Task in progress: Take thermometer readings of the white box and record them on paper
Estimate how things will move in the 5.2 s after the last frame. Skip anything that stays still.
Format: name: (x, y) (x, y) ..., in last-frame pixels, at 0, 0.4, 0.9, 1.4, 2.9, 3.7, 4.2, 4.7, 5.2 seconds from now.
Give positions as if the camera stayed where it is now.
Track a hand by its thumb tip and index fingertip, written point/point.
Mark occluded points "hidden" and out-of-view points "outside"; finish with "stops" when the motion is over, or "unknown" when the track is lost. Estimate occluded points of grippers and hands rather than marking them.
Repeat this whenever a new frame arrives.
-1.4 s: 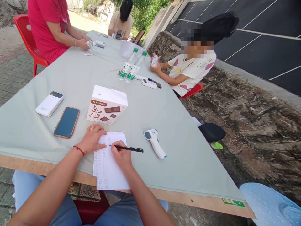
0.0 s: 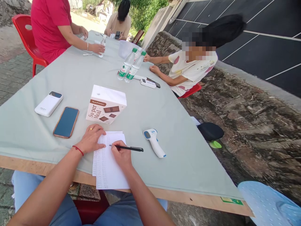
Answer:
white Super Meal box: (106, 105) (106, 105) (106, 105) (107, 109) (108, 116) (106, 114) (104, 114) (107, 113) (103, 107)
white and blue infrared thermometer: (154, 142) (154, 142) (154, 142) (154, 142) (121, 128) (141, 126) (140, 124) (150, 123) (144, 136)
black pen: (127, 148) (129, 148) (134, 155) (117, 158) stops
left hand: (103, 146)/(105, 136) (103, 146)/(105, 136) (91, 123)/(87, 123) (98, 122)/(83, 106) (98, 123)/(95, 115) (97, 122)/(94, 114) (98, 122)/(94, 114) (96, 123)/(91, 113) (92, 119)/(88, 108)
right hand: (113, 147)/(113, 148) (114, 146)/(113, 147) (122, 143)/(119, 141) (138, 139)/(142, 131) (114, 126)/(112, 131) (120, 127)/(116, 124) (117, 128)/(115, 129) (137, 131)/(144, 123) (141, 140)/(144, 136)

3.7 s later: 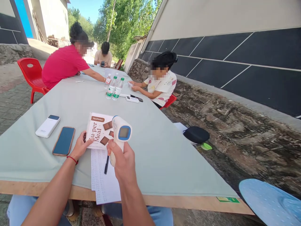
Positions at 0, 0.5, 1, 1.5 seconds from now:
white Super Meal box: (101, 131) (99, 131) (101, 130) (98, 124)
white and blue infrared thermometer: (120, 137) (116, 135) (133, 134) (137, 148)
left hand: (94, 138)/(91, 132) (94, 138)/(91, 131) (93, 139)/(88, 130) (89, 136)/(85, 126)
right hand: (110, 139)/(108, 138) (107, 141)/(106, 142) (126, 142)/(132, 135) (136, 152)/(138, 147)

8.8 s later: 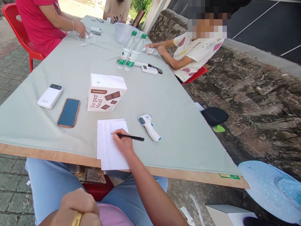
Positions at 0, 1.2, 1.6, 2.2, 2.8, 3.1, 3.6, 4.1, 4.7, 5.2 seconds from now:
white Super Meal box: (106, 93) (106, 93) (106, 93) (103, 95) (100, 116) (100, 118) (101, 120) (102, 120) (101, 118) (103, 120)
white and blue infrared thermometer: (149, 127) (149, 127) (149, 127) (149, 127) (132, 134) (115, 129) (116, 131) (116, 131) (202, 134) (147, 121)
black pen: (128, 136) (130, 136) (136, 142) (130, 137) stops
right hand: (114, 135)/(113, 136) (116, 134)/(115, 135) (125, 129)/(123, 127) (134, 127)/(135, 119) (126, 138)/(123, 140) (109, 133)/(107, 140) (108, 133)/(105, 139) (108, 133)/(106, 140) (151, 139)/(136, 135) (141, 128)/(147, 120)

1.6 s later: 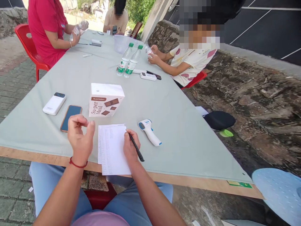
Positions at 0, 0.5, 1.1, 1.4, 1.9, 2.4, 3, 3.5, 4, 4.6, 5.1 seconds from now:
white Super Meal box: (106, 100) (104, 102) (101, 122) (102, 124) (103, 126) (104, 126) (103, 124) (105, 127) (106, 104) stops
white and blue infrared thermometer: (149, 132) (149, 132) (131, 139) (114, 134) (116, 136) (115, 136) (163, 131) (144, 125) (141, 131) (149, 140) (149, 140)
black pen: (135, 146) (129, 142) (129, 142) (129, 142) (129, 142) (129, 142) (129, 142) (129, 142) (129, 142) (141, 140) (131, 145)
left hand: (93, 126)/(84, 129) (102, 112)/(92, 100) (98, 129)/(91, 122) (99, 131)/(92, 123) (99, 133)/(93, 124) (97, 132)/(95, 124) (97, 131)/(93, 122) (97, 132)/(92, 123) (103, 112)/(96, 101) (106, 142)/(100, 125) (108, 143)/(101, 126)
right hand: (126, 134)/(124, 132) (135, 132)/(136, 125) (125, 143)/(123, 145) (109, 138)/(108, 144) (109, 138)/(106, 144) (108, 138)/(107, 145) (142, 142)/(131, 140) (140, 133)/(146, 125) (139, 138)/(137, 133) (127, 135)/(127, 137) (118, 139)/(118, 139)

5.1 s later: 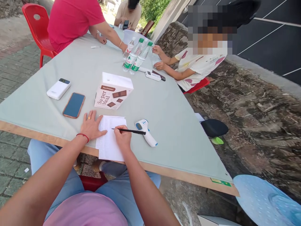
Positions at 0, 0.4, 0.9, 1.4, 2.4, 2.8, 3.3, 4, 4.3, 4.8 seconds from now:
white Super Meal box: (113, 92) (113, 92) (113, 92) (113, 92) (113, 92) (113, 92) (111, 97) (107, 106) stops
white and blue infrared thermometer: (146, 132) (146, 132) (146, 132) (146, 132) (146, 132) (146, 132) (141, 126) (112, 131) (112, 130) (117, 125)
black pen: (129, 131) (125, 131) (125, 133) (125, 133) (128, 133) (123, 135) (128, 127) stops
right hand: (116, 129)/(116, 129) (114, 130)/(114, 130) (114, 130)/(113, 130) (114, 130)/(113, 131) (116, 130)/(116, 130) (126, 128)/(124, 122) (140, 131)/(141, 130) (102, 130)/(102, 133) (102, 130)/(101, 132) (105, 127)/(106, 132)

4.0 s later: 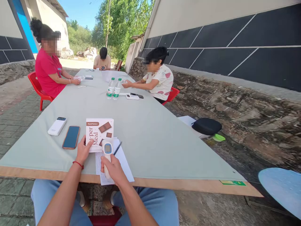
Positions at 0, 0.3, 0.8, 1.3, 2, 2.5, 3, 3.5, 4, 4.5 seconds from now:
white Super Meal box: (100, 134) (100, 135) (100, 135) (101, 135) (98, 133) (100, 130) (96, 120) (96, 123) stops
white and blue infrared thermometer: (107, 155) (107, 155) (109, 149) (128, 126) (141, 151) (144, 151) stops
black pen: (118, 148) (118, 148) (118, 148) (118, 148) (118, 148) (108, 150) (107, 146) (131, 149) (134, 155) (124, 162)
left hand: (93, 139)/(92, 135) (94, 140)/(92, 136) (94, 140)/(91, 135) (93, 140)/(91, 134) (96, 141)/(89, 133) (94, 137)/(91, 130) (92, 127)/(87, 124) (105, 152)/(93, 140) stops
right hand: (101, 156)/(102, 159) (101, 156)/(101, 158) (103, 153)/(104, 157) (113, 135)/(109, 133) (141, 154)/(143, 149) (121, 148)/(116, 143) (119, 147)/(116, 147) (124, 142)/(123, 144) (121, 142)/(118, 140) (107, 154)/(111, 143)

